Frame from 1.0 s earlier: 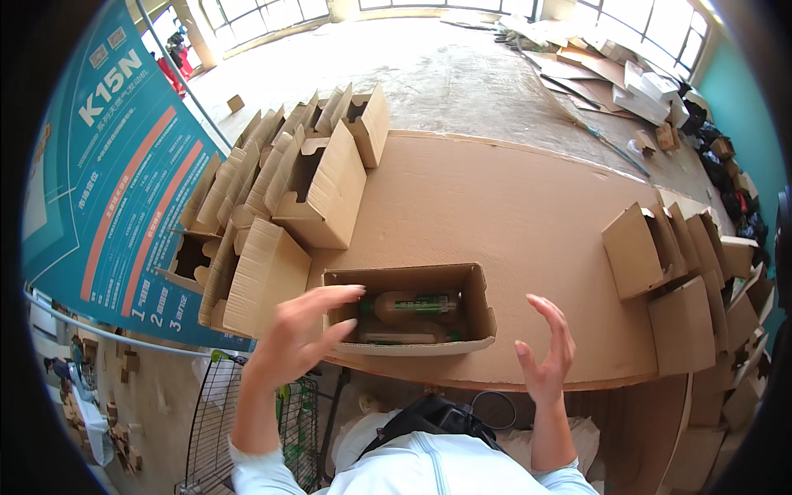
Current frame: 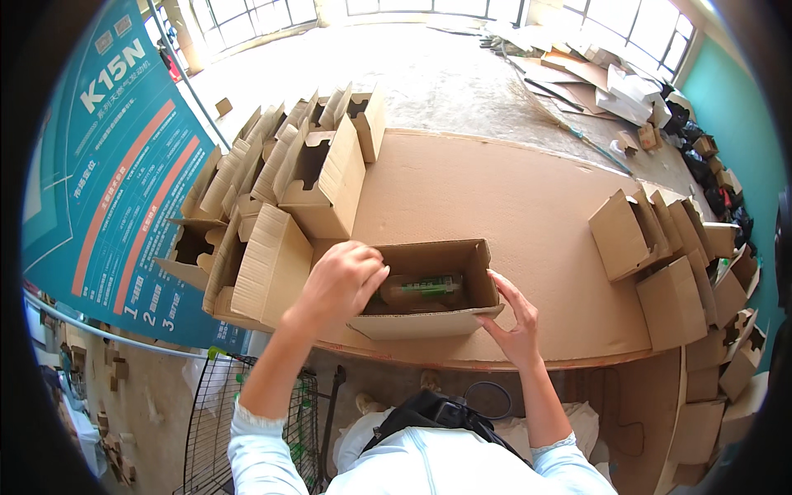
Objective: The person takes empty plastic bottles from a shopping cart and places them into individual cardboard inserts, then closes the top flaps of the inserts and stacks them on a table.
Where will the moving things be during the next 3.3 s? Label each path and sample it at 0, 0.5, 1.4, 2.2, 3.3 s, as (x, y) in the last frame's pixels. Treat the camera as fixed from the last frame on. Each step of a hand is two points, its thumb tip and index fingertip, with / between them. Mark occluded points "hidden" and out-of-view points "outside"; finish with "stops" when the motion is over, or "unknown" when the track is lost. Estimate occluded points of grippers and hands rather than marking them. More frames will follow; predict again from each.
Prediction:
brown cardboard box with bottles: (423, 293) (413, 286) (417, 288) (425, 293) (315, 262)
left hand: (387, 278)/(378, 272) (339, 250)/(334, 241) (375, 302)/(360, 241) (393, 334)/(399, 261) (337, 299)/(284, 273)
right hand: (476, 316)/(493, 274) (462, 305)/(470, 285) (465, 284)/(461, 235) (463, 304)/(456, 269) (334, 260)/(357, 238)

